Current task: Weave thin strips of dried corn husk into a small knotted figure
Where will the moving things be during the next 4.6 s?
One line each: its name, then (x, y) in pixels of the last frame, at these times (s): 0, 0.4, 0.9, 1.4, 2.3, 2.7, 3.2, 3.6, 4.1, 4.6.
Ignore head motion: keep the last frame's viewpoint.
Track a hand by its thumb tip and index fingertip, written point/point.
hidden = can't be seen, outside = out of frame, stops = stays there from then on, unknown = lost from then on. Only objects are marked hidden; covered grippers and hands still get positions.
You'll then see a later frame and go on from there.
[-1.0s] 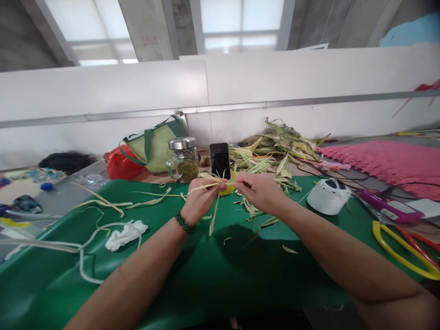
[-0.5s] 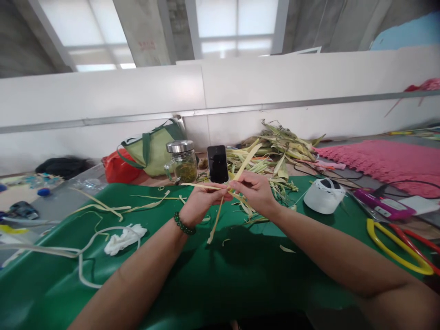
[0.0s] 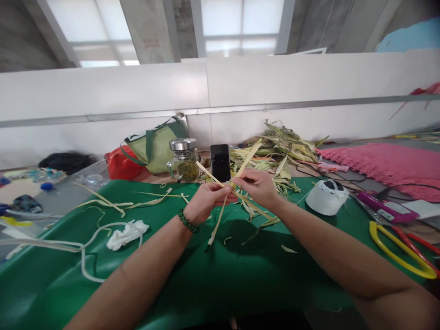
knotted corn husk strips: (229, 187) (223, 183) (222, 183) (218, 181) (225, 183) (219, 181) (211, 175) (213, 174) (216, 178) (220, 182)
left hand: (236, 187)/(233, 189) (228, 181)/(225, 183) (230, 178)/(226, 181) (226, 176)/(222, 179) (233, 181)/(229, 182) (229, 179)/(223, 181) (218, 171)/(215, 174) (218, 172)/(215, 174) (222, 176)/(219, 177) (226, 178)/(225, 182)
right hand: (234, 179)/(236, 187) (240, 170)/(242, 178) (219, 195)/(227, 210) (217, 203)/(227, 213) (229, 183)/(232, 186) (243, 185)/(244, 187) (247, 181)/(247, 185) (250, 193)/(245, 194) (245, 190)/(247, 191) (253, 188)/(249, 184)

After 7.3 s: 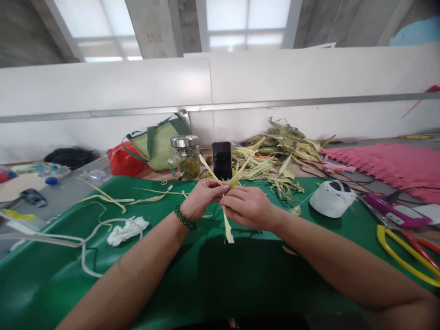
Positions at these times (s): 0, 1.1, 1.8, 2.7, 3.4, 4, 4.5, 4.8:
left hand: (235, 188)/(230, 191) (239, 187)/(235, 200) (230, 184)/(235, 185) (236, 191)/(241, 185) (228, 178)/(232, 179) (237, 186)/(239, 186) (238, 187)/(243, 187) (239, 189)/(241, 191)
right hand: (223, 206)/(225, 207) (234, 184)/(236, 190) (232, 191)/(228, 193) (234, 188)/(228, 188) (237, 178)/(235, 178) (228, 187)/(227, 192) (231, 181)/(238, 188) (233, 180)/(239, 188)

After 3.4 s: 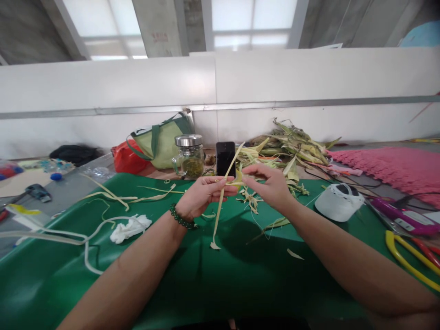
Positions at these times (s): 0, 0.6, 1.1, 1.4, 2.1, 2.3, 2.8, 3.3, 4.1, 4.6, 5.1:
knotted corn husk strips: (225, 183) (234, 185) stops
left hand: (233, 179)/(237, 180) (242, 187)/(244, 187) (244, 188)/(248, 188) (245, 190)/(246, 192) (243, 187)/(236, 189) (245, 187)/(238, 190) (245, 187)/(236, 191) (239, 183)/(236, 184) (244, 189)/(241, 187) (241, 184)/(234, 185) (240, 184)/(237, 182)
right hand: (242, 178)/(240, 178) (232, 187)/(232, 192) (236, 181)/(242, 189) (238, 180)/(244, 188) (236, 183)/(237, 186) (237, 182)/(238, 186) (237, 179)/(239, 184) (248, 167)/(251, 169) (239, 178)/(241, 184) (256, 163)/(260, 156) (235, 186)/(236, 192)

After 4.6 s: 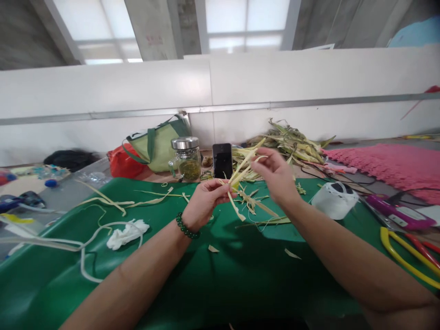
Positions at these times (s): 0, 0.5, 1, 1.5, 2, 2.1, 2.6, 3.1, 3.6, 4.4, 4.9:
left hand: (237, 186)/(231, 187) (236, 186)/(233, 183) (235, 184)/(232, 186) (235, 185)/(232, 186) (241, 193)/(237, 193) (242, 193)/(238, 193) (234, 184)/(231, 185) (235, 183)/(235, 187) (236, 184)/(234, 185) (236, 186)/(232, 184) (239, 187)/(236, 188)
right hand: (252, 164)/(255, 157) (232, 188)/(233, 193) (236, 192)/(236, 196) (238, 195)/(231, 195) (235, 188)/(235, 191) (235, 188)/(235, 191) (242, 190)/(236, 203) (230, 195)/(239, 210) (232, 190)/(231, 194) (246, 176)/(255, 192) (238, 181)/(236, 185)

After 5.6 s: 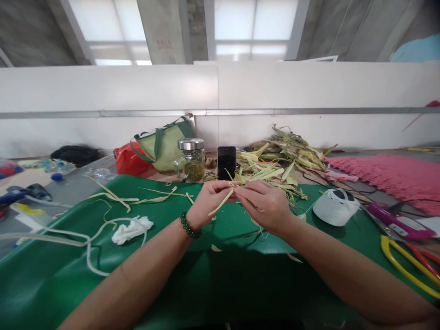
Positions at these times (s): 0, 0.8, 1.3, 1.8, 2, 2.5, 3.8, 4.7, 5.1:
knotted corn husk strips: (233, 187) (234, 188) (234, 188) (237, 189) (237, 188) (237, 188) (236, 192) (238, 194) (236, 190)
left hand: (244, 189)/(244, 186) (238, 187)/(240, 182) (239, 188)/(241, 184) (246, 193)/(246, 190) (247, 194)/(246, 194) (242, 195)/(246, 198) (240, 201)/(242, 208) (246, 204)/(247, 206) (243, 194)/(245, 196)
right hand: (241, 193)/(232, 193) (240, 196)/(242, 196) (242, 196)/(234, 198) (238, 191)/(241, 200) (239, 191)/(241, 197) (239, 188)/(241, 194) (238, 193)/(238, 198) (239, 192)/(239, 195) (242, 194)/(243, 195)

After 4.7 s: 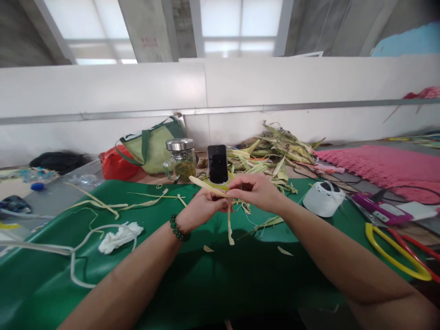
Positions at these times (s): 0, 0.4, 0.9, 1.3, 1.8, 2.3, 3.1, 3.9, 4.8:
knotted corn husk strips: (228, 193) (226, 189) (226, 188) (224, 187) (221, 184) (221, 185) (221, 185) (224, 186) (226, 186)
left hand: (236, 202)/(236, 205) (232, 193)/(234, 195) (233, 193)/(237, 194) (233, 189)/(234, 187) (227, 184)/(225, 179) (225, 183)/(222, 184) (228, 186)/(223, 182) (227, 184)/(219, 184) (232, 190)/(231, 185)
right hand: (227, 191)/(229, 194) (232, 193)/(233, 194) (231, 194)/(233, 198) (232, 189)/(233, 192) (241, 180)/(235, 181) (232, 197)/(225, 199) (226, 202)/(222, 203) (235, 191)/(232, 198) (231, 187)/(225, 183)

